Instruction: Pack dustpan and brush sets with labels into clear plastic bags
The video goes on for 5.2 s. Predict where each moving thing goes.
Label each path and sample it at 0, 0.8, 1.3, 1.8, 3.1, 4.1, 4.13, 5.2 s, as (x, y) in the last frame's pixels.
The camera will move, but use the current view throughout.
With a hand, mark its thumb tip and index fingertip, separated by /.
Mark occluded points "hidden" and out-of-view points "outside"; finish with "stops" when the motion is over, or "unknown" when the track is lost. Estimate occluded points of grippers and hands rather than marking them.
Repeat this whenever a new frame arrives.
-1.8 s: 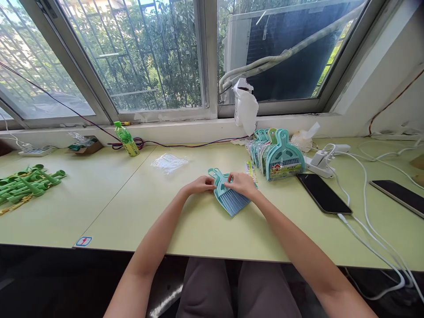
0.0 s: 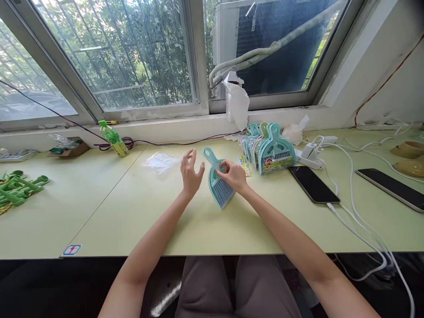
teal dustpan and brush set: (221, 183) (195, 160) (194, 159) (196, 161) (209, 166) (214, 166) stops
colorful paper label: (245, 166) (243, 164) (220, 174) (222, 177) (226, 166) (221, 169) (221, 169) (222, 166)
left hand: (205, 164)/(205, 155) (193, 164)/(189, 163) (191, 163)/(188, 163) (192, 165)/(189, 164) (208, 170)/(203, 166) (215, 176)/(205, 167) (215, 176)/(205, 167) (186, 164)/(177, 156)
right hand: (217, 170)/(221, 170) (230, 173)/(231, 165) (223, 176)/(220, 172) (224, 181)/(223, 172) (227, 162)/(230, 164) (225, 164)/(230, 170) (225, 164)/(230, 170) (223, 169)/(224, 167)

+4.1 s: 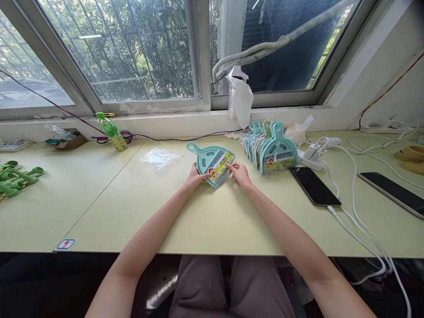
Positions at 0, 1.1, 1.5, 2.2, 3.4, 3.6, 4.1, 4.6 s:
colorful paper label: (221, 167) (222, 164) (220, 162) (215, 168) (221, 158) (220, 158) (219, 160) (217, 160)
clear plastic bag: (160, 158) (160, 158) (177, 157) (173, 160) (181, 146) stops
left hand: (214, 174)/(205, 165) (185, 160)/(176, 151) (178, 170)/(184, 170) (187, 168)/(185, 169) (175, 153)/(156, 154) (169, 154)/(162, 159) (187, 155)/(182, 151) (184, 154)/(188, 152)
right hand: (225, 162)/(230, 169) (223, 168)/(224, 165) (223, 168)/(223, 165) (219, 172)/(218, 169) (223, 164)/(223, 162) stops

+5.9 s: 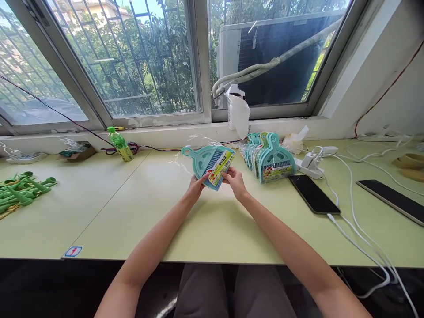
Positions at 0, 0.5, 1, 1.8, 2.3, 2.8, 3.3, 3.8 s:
teal dustpan and brush set: (211, 163) (216, 164) (217, 165) (220, 166) (217, 165) (222, 161) (220, 167) (214, 175)
colorful paper label: (220, 168) (224, 167) (223, 168) (226, 170) (222, 169) (227, 165) (224, 169) (217, 178)
clear plastic bag: (195, 155) (202, 159) (203, 159) (209, 162) (204, 157) (214, 157) (211, 161) (206, 173)
left hand: (208, 173)/(208, 169) (216, 178)/(217, 173) (215, 179)/(216, 174) (217, 178)/(221, 175) (204, 169)/(208, 167) (218, 180)/(224, 178) (201, 169)/(200, 166) (209, 179)/(210, 178)
right hand: (221, 171)/(222, 170) (223, 171)/(226, 170) (227, 170)/(229, 166) (227, 169)/(228, 169) (224, 169)/(225, 169) (229, 167)/(229, 166) (226, 170)/(227, 169) (218, 176)/(219, 174)

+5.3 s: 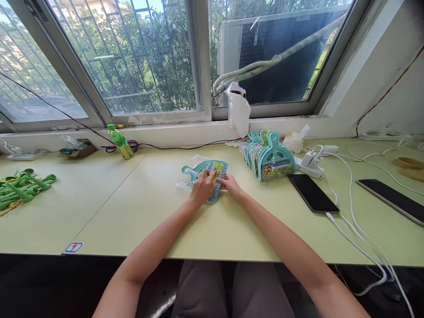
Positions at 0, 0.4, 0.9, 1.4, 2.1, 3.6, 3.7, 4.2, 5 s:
teal dustpan and brush set: (208, 178) (204, 182) (204, 182) (203, 183) (211, 174) (218, 166) (222, 162) (216, 166) (215, 167)
colorful paper label: (214, 180) (211, 184) (211, 184) (211, 185) (216, 176) (221, 169) (225, 166) (220, 170) (218, 171)
clear plastic bag: (199, 177) (196, 181) (196, 180) (196, 181) (205, 172) (216, 169) (220, 167) (216, 170) (215, 171)
left hand: (210, 181)/(215, 172) (208, 178)/(212, 170) (206, 177)/(210, 168) (205, 177)/(210, 169) (211, 177)/(214, 166) (211, 172)/(204, 168) (220, 177)/(216, 174) (212, 174)/(207, 168) (212, 177)/(207, 171)
right hand: (216, 179)/(215, 176) (212, 182)/(212, 178) (213, 182)/(212, 179) (211, 182)/(211, 179) (217, 175)/(218, 173) (224, 170)/(226, 169) (227, 169)/(229, 168) (223, 171)/(224, 169) (234, 166)/(227, 174)

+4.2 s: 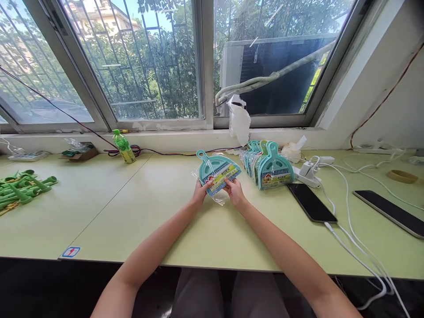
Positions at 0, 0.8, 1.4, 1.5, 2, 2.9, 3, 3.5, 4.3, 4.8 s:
colorful paper label: (221, 177) (220, 178) (219, 177) (221, 178) (218, 177) (214, 181) stops
left hand: (213, 181)/(208, 175) (213, 183)/(208, 177) (213, 182)/(208, 174) (214, 182)/(209, 174) (210, 181)/(206, 174) (208, 180)/(205, 175) (211, 186)/(206, 175) (206, 189)/(204, 176) stops
right hand: (224, 178)/(225, 176) (235, 174)/(228, 181) (239, 174)/(236, 178) (240, 171)/(238, 177) (236, 173)/(238, 175) (231, 178)/(232, 177) (231, 178)/(233, 177) (231, 176)/(230, 170) (228, 177)/(224, 178) (229, 178)/(230, 167)

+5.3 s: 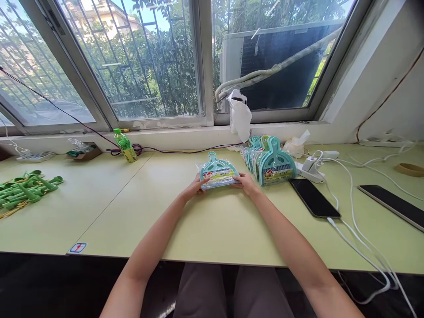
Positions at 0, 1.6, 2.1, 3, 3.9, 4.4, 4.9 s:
teal dustpan and brush set: (218, 173) (215, 171) (216, 171) (215, 172) (218, 176) (205, 169) (194, 166)
colorful paper label: (219, 177) (216, 176) (216, 176) (216, 177) (220, 179) (205, 174) (190, 171)
clear plastic bag: (218, 175) (215, 172) (216, 172) (215, 173) (218, 176) (205, 170) (194, 167)
left hand: (211, 179)/(207, 171) (209, 177)/(202, 175) (211, 178)/(202, 174) (202, 175)/(199, 173) (213, 184)/(220, 179) (206, 181)/(209, 176) (193, 178)/(198, 172)

